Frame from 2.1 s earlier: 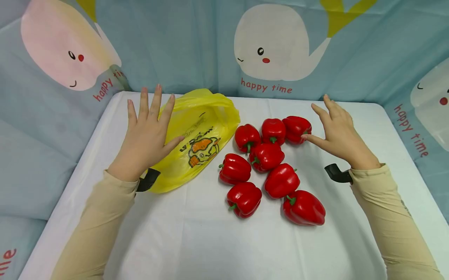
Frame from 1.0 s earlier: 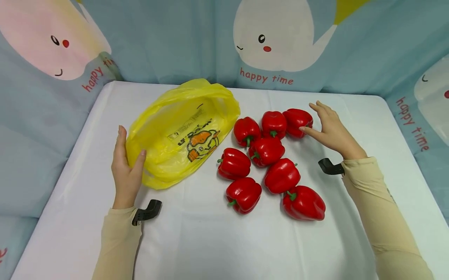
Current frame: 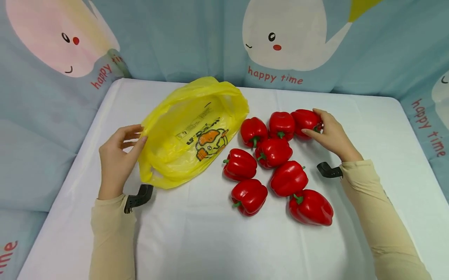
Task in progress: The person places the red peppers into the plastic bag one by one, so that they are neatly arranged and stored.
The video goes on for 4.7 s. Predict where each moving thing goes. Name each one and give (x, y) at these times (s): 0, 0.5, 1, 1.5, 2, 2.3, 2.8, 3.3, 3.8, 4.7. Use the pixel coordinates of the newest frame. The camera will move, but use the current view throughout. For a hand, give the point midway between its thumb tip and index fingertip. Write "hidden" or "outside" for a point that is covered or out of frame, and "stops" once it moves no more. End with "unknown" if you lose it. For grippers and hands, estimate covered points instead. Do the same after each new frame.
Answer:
red bell pepper: (307, 124) (307, 124) (309, 115) (293, 108) (260, 110) (234, 118) (193, 125) (174, 132) (170, 129) (167, 132)
left hand: (138, 132) (142, 128) (145, 126) (144, 130) (146, 129) stops
right hand: (306, 119) (306, 119) (311, 111) (296, 106) (263, 108) (235, 116) (191, 122) (170, 128) (161, 124) (160, 129)

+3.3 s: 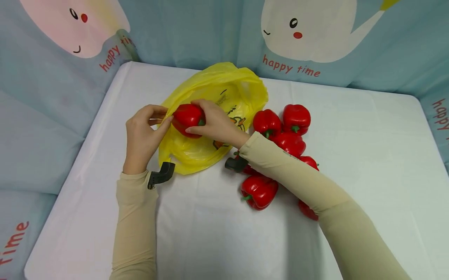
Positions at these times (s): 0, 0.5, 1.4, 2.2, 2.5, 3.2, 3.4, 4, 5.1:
red bell pepper: (307, 210) (307, 210) (307, 210) (307, 210) (307, 210) (307, 210) (307, 210) (307, 210) (324, 200)
right hand: (184, 115) (175, 111) (172, 116) (207, 115) (237, 106) (294, 103) (305, 106) (321, 131) (325, 199)

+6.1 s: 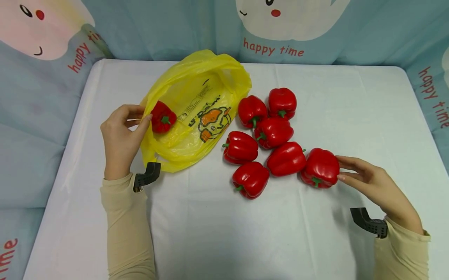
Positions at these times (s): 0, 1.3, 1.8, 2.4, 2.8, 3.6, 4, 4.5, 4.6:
red bell pepper: (320, 168) (331, 154) (315, 134) (259, 113) (214, 104) (182, 99) (177, 97) (174, 95) (173, 95)
left hand: (141, 111) (136, 109) (136, 110) (137, 109) (130, 106) stops
right hand: (334, 169) (331, 153) (316, 133) (258, 108) (213, 100) (178, 95) (172, 92) (167, 91) (167, 91)

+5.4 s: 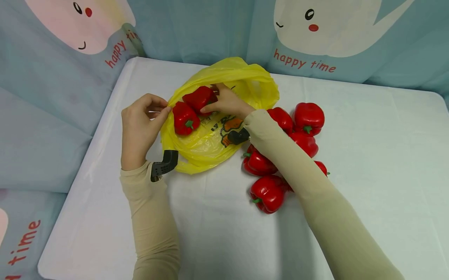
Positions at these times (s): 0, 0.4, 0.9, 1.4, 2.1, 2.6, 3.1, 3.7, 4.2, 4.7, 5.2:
red bell pepper: (319, 170) (319, 170) (319, 170) (319, 170) (319, 170) (319, 170) (311, 180) (311, 181) (312, 181) (313, 179) (315, 178)
right hand: (200, 95) (214, 95) (243, 102) (294, 128) (327, 167) (320, 172) (317, 176) (311, 180) (309, 182) (311, 181) (313, 179)

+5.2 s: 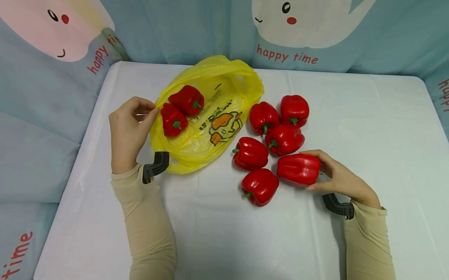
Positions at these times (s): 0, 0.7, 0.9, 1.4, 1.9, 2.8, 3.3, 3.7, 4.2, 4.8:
red bell pepper: (299, 169) (300, 167) (300, 166) (302, 167) (301, 164) (278, 132) (246, 107) (229, 95) (221, 89) (217, 89)
right hand: (300, 171) (302, 169) (302, 169) (304, 169) (304, 166) (279, 133) (248, 104) (230, 93) (220, 85) (215, 83)

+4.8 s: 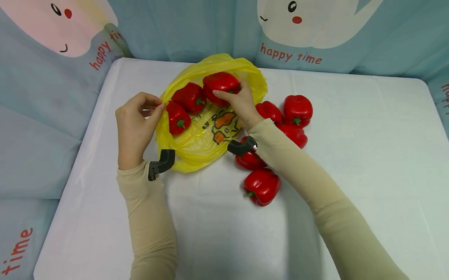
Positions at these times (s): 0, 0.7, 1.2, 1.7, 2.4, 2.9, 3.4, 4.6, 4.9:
red bell pepper: (221, 88) (219, 83) (212, 84) (207, 84) stops
right hand: (219, 82) (215, 71) (209, 75) (203, 78) (219, 78) (254, 102) (275, 141) (281, 183) (273, 182)

